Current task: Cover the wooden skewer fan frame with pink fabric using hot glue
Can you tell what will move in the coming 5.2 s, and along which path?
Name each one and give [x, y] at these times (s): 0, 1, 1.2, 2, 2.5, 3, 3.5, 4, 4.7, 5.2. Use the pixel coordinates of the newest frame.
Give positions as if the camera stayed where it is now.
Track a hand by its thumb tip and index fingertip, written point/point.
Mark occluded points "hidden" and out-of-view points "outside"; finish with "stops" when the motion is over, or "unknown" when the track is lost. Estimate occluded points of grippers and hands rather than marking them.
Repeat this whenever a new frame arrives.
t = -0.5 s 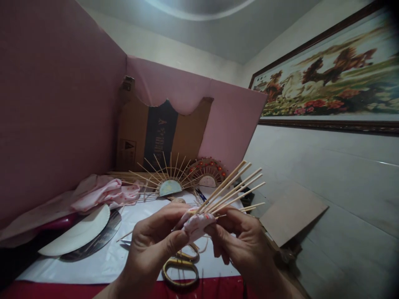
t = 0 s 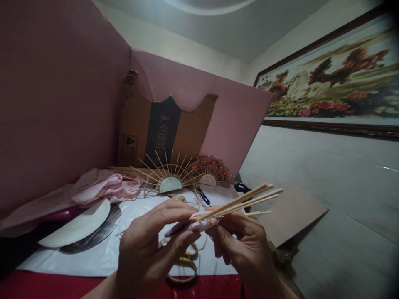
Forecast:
wooden skewer fan with pink dotted fabric base: [199, 223] [197, 185] [199, 181] [194, 184] [194, 184] stops
left hand: [191, 230]/[201, 217] [185, 193]/[195, 185] [188, 186]/[195, 180] [191, 186]/[191, 174] [193, 186]/[194, 177] [192, 186]/[194, 178] [194, 187]/[195, 179] [189, 189]/[195, 177] [191, 190]/[197, 179] [193, 192]/[199, 178]
right hand: [208, 223]/[205, 222] [206, 191]/[203, 184] [207, 187]/[204, 179] [207, 189]/[200, 184] [207, 190]/[199, 185] [205, 191]/[199, 186] [206, 191]/[200, 185] [205, 189]/[202, 187] [203, 191]/[201, 184] [201, 193]/[201, 184]

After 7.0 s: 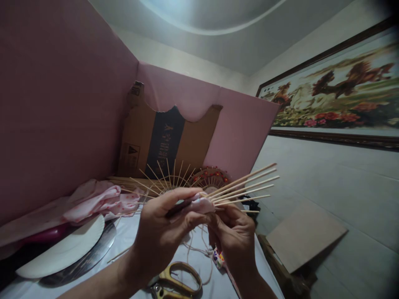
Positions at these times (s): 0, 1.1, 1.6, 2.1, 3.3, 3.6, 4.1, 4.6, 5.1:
wooden skewer fan with pink dotted fabric base: [196, 207] [196, 207] [195, 210] [199, 207] [201, 214] [201, 208] [189, 184] [200, 190] [200, 188]
left hand: [202, 216]/[202, 194] [193, 205]/[194, 204] [196, 202]/[190, 202] [199, 207]/[200, 200] [205, 218]/[210, 210] [204, 211]/[206, 202] [171, 173]/[170, 169] [179, 185]/[180, 178] [178, 180]/[178, 175]
right hand: [206, 210]/[205, 212] [206, 209]/[206, 209] [205, 209]/[206, 207] [208, 211]/[208, 206] [216, 217]/[208, 216] [217, 218]/[209, 202] [179, 223]/[179, 232] [209, 197]/[203, 207] [222, 196]/[212, 205]

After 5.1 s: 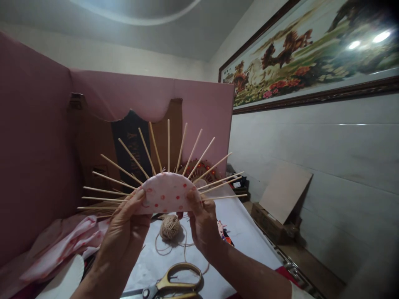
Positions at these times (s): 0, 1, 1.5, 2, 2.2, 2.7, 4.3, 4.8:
wooden skewer fan with pink dotted fabric base: [168, 192] [170, 211] [170, 211] [170, 210] [168, 207] [176, 203] [180, 207] [176, 201]
left hand: [143, 192]/[140, 187] [148, 219]/[144, 205] [142, 223]/[130, 212] [141, 222]/[129, 209] [156, 222]/[147, 203] [154, 217]/[161, 208] [168, 235]/[172, 220] [150, 218]/[161, 213]
right hand: [189, 193]/[183, 205] [195, 212]/[190, 198] [195, 210]/[193, 196] [197, 208]/[190, 201] [199, 205]/[188, 196] [205, 193]/[189, 188] [205, 193]/[184, 190] [200, 191]/[181, 186]

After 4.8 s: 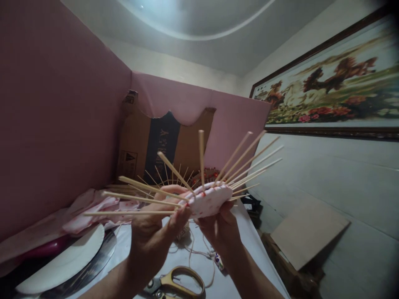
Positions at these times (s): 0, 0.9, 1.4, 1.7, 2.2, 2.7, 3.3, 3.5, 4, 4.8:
wooden skewer fan with pink dotted fabric base: [206, 201] [198, 184] [204, 185] [196, 185] [200, 184] [197, 187] [193, 187] [195, 187] [194, 187] [174, 197]
left hand: [185, 208]/[195, 208] [170, 183]/[174, 180] unknown
right hand: [228, 198]/[208, 188] [212, 203]/[204, 219] [215, 203]/[205, 225] [212, 204]/[205, 224] [220, 190]/[214, 213] [219, 190]/[209, 203] [216, 192]/[207, 204] [217, 192]/[208, 201] [216, 193]/[208, 204] [196, 216]/[193, 238]

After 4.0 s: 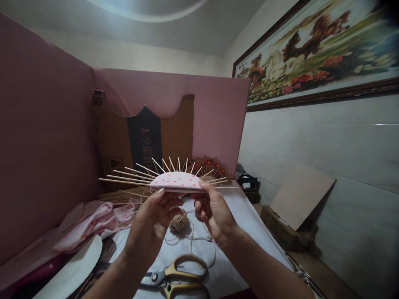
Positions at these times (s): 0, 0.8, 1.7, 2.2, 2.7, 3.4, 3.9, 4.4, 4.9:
wooden skewer fan with pink dotted fabric base: [177, 181] [152, 197] [149, 195] [140, 215] [131, 234] [138, 240] [136, 242] [135, 239] [141, 260]
floral patterned hot glue gun: [232, 231] [232, 231] [232, 231] [240, 230] [244, 286] [194, 264] [194, 267] [235, 265] [214, 249]
left hand: [164, 189]/[176, 186] [166, 206]/[171, 197] [169, 200]/[160, 175] unknown
right hand: [201, 182]/[194, 195] [179, 210]/[180, 231] [235, 211]/[235, 217] [244, 239]/[236, 227] outside/[224, 277] [183, 297]/[188, 293] outside/[181, 279] outside/[211, 287] [233, 264]/[227, 272]

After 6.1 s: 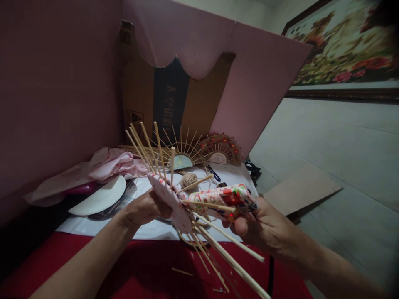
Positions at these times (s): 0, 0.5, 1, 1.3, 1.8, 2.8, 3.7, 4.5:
left hand: [171, 214]/[175, 197] [171, 213]/[174, 199] [169, 210]/[173, 197] [169, 206]/[174, 195] [169, 208]/[174, 197] [169, 205]/[173, 198] [169, 200]/[175, 195] [168, 204]/[171, 194]
right hand: [236, 219]/[221, 227] [233, 222]/[229, 238] [250, 221]/[227, 226] [248, 222]/[231, 231] [237, 225]/[236, 237] [230, 223]/[227, 241] [243, 223]/[239, 235] [232, 225]/[236, 237]

